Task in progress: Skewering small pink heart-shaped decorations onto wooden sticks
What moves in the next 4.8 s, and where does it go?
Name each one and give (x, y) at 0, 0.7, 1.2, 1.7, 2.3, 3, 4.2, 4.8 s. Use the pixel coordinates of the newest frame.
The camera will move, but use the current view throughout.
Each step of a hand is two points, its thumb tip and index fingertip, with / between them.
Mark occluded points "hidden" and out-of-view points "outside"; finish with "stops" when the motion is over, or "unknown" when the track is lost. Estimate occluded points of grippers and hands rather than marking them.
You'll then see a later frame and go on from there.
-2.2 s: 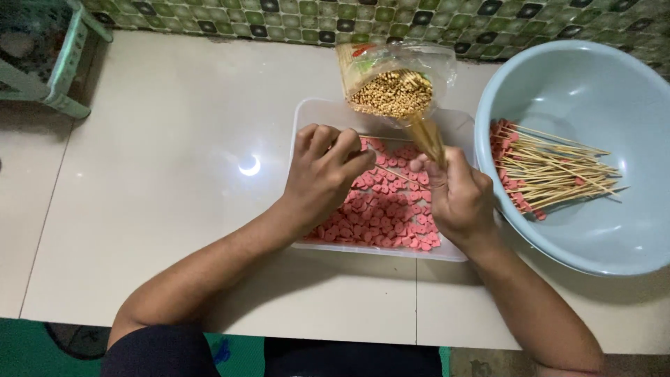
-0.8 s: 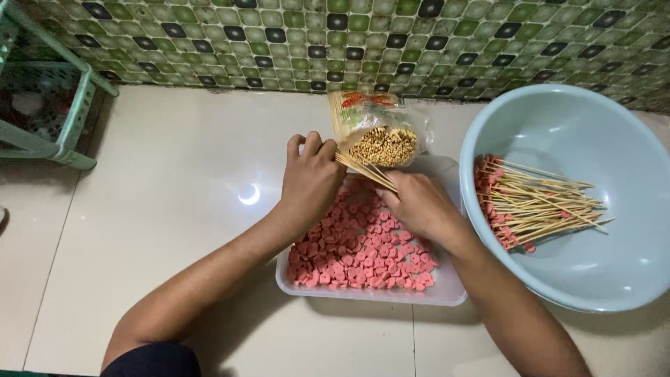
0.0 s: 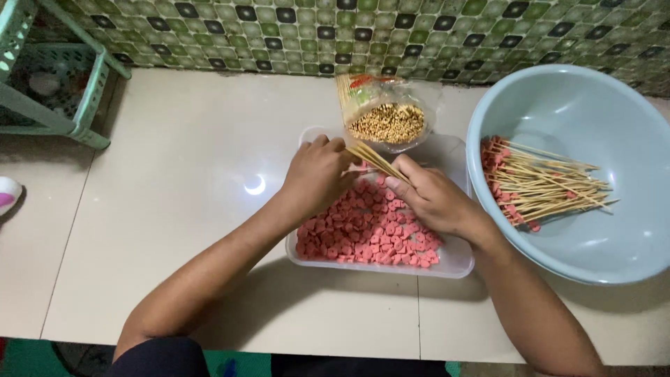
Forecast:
bundle of wooden skewers: (381, 163) (390, 183) (380, 187) (385, 180) (396, 171) (418, 171) stops
single wooden skewer: hidden hidden hidden hidden hidden (383, 168) (386, 172) (394, 183)
left hand: (356, 183)/(349, 171) (362, 210)/(370, 199) (360, 219)/(372, 212) (358, 231)/(363, 225) (380, 219)/(388, 206) (354, 152)/(361, 135) (363, 161)/(356, 132) (365, 166)/(359, 172)
right hand: (389, 180)/(394, 185) (393, 196)/(397, 203) (389, 201)/(394, 207) (398, 197)/(390, 199) (397, 187)/(392, 188) (408, 183)/(403, 186) (410, 182)/(403, 182) (418, 180)/(412, 178)

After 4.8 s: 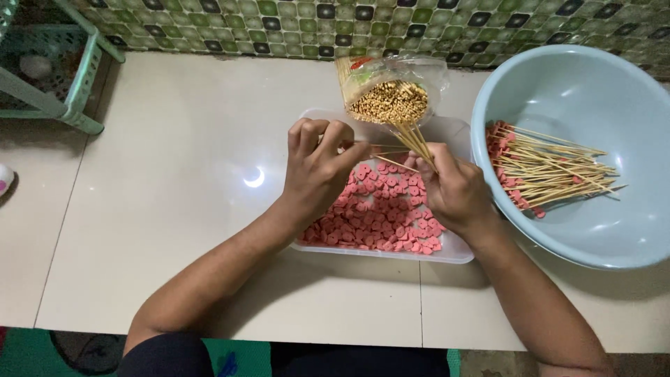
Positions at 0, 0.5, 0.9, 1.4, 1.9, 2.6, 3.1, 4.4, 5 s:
bundle of wooden skewers: (419, 146) (405, 156) (394, 146) (381, 140) (383, 144) (364, 169) (373, 174) (398, 151) (411, 149)
single wooden skewer: (396, 162) (368, 158) (372, 157) (367, 150) (367, 155) hidden hidden hidden hidden
left hand: (365, 145)/(359, 151) (362, 145)/(350, 153) (356, 142)/(348, 149) (342, 139)/(338, 137) (337, 144)/(341, 138) (340, 189)/(346, 176) (355, 188)/(359, 175) (374, 165)/(369, 160) (351, 120)/(358, 114)
right hand: (420, 160)/(414, 158) (419, 178)/(418, 152) (419, 166)/(418, 159) (401, 161)/(403, 163) (400, 160)/(403, 165) (381, 189)/(385, 192) (389, 195)/(386, 195) (407, 168)/(393, 168) (409, 170)/(405, 163)

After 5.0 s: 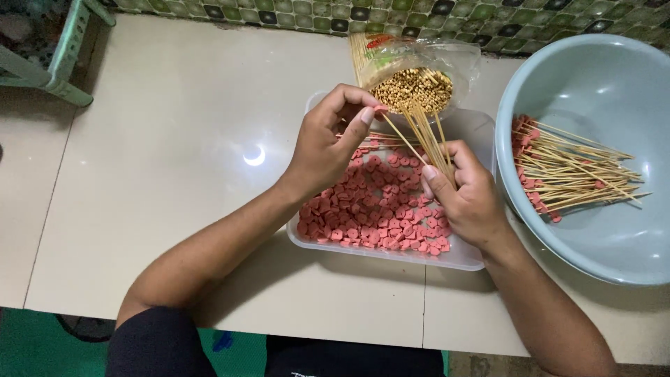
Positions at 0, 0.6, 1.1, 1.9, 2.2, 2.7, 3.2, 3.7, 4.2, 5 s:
bundle of wooden skewers: (431, 143) (433, 146) (429, 145) (523, 188) (436, 153) (408, 130) (405, 132) (401, 137) (396, 165) (405, 160)
single wooden skewer: (404, 139) (406, 141) (404, 145) (433, 171) (412, 156) (390, 137) (384, 142) hidden hidden hidden
left hand: (370, 109)/(378, 102) (372, 119)/(382, 99) (369, 125)/(376, 104) (381, 137)/(385, 145) (382, 140)/(371, 147) (363, 130)/(360, 131) (354, 131)/(351, 132) (365, 140)/(356, 137) (360, 191)/(365, 183) (363, 208)/(368, 195)
right hand: (427, 167)/(423, 159) (429, 168)/(424, 158) (429, 165)/(422, 159) (509, 189)/(498, 180) (450, 182)/(453, 163) (431, 152)/(437, 148) (413, 149)/(423, 151) (414, 157)/(420, 155) (407, 180)/(398, 178) (415, 184)/(408, 183)

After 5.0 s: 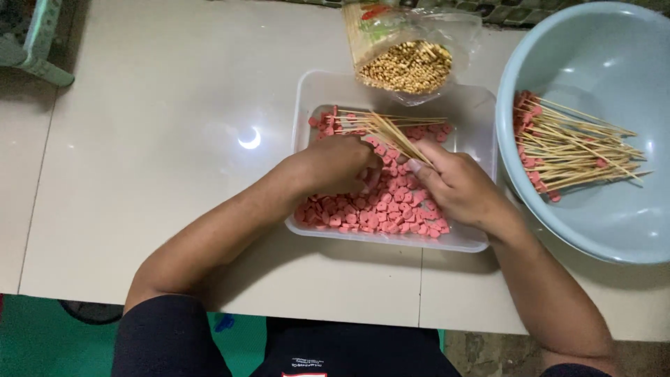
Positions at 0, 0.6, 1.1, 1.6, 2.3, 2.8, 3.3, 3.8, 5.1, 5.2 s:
bundle of wooden skewers: (403, 141) (415, 127) (436, 120) (436, 119) (436, 120) (437, 123) (432, 119) (528, 179) (392, 120) (392, 118)
single wooden skewer: hidden hidden (412, 116) (410, 116) (410, 118) (412, 120) (415, 134) (439, 152) (371, 127) (372, 126)
small pink heart decoration: hidden hidden (401, 133) (382, 87) (386, 86) (391, 94) (382, 104) hidden hidden hidden
left hand: (361, 192)/(366, 179) (365, 189)/(362, 180) (391, 137)/(392, 127) (382, 90)/(382, 86) (382, 92)/(378, 89) (386, 97)/(380, 101) (392, 101)/(391, 111) (388, 105)/(380, 112) (334, 107)/(338, 114) (333, 105)/(339, 111)
right hand: (414, 167)/(406, 165) (421, 151)/(419, 173) (432, 145)/(418, 152) (431, 142)/(429, 135) (430, 146)/(432, 138) (431, 146)/(432, 141) (433, 146)/(432, 149) (504, 178)/(500, 167) (418, 132)/(422, 142) (417, 133)/(419, 144)

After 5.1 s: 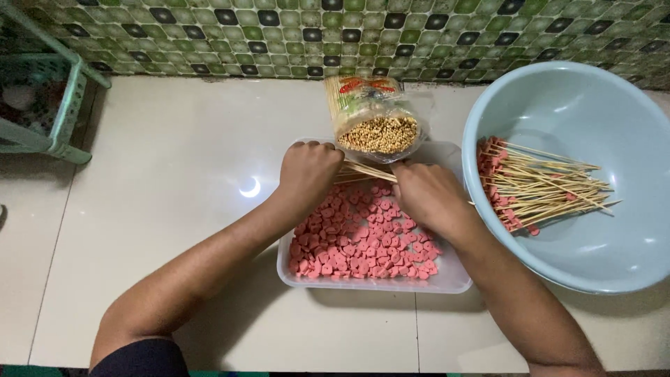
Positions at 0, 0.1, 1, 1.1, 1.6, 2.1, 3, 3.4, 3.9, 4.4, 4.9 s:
bundle of wooden skewers: (375, 173) (375, 172) (375, 187) (380, 197) (393, 192) (392, 187) (395, 188) (402, 180) stops
left hand: (323, 164)/(327, 170) (322, 162)/(328, 167) (337, 193)/(337, 175) (346, 199)/(348, 181) (370, 198)/(369, 190) (357, 239)/(364, 226) (349, 234)/(351, 234) (354, 222)/(362, 218) (352, 161)/(362, 153) (340, 157)/(349, 148) (344, 164)/(355, 157)
right hand: (399, 183)/(405, 190) (398, 184)/(402, 192) (395, 208)/(388, 201) (395, 214)/(385, 207) (402, 207)/(392, 211) (399, 207)/(387, 206) (400, 204)/(386, 200) (407, 194)/(394, 193) (409, 198)/(397, 184) stops

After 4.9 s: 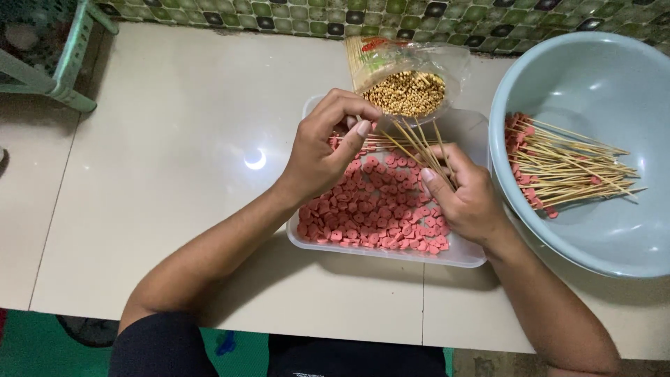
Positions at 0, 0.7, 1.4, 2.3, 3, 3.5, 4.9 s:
bundle of wooden skewers: (427, 151) (424, 150) (429, 168) (406, 139) (398, 135) (392, 143) (394, 168)
left hand: (367, 122)/(379, 114) (384, 146)/(390, 139) (385, 145)/(381, 145) (359, 128)/(348, 133) (344, 128)/(348, 131) (351, 148)/(350, 133) (363, 200)/(376, 180)
right hand: (427, 171)/(418, 154) (428, 166)/(418, 168) (447, 180)/(446, 175) (427, 163)/(428, 154) (413, 155)/(420, 158) (417, 161)/(410, 154) (407, 181)/(386, 168)

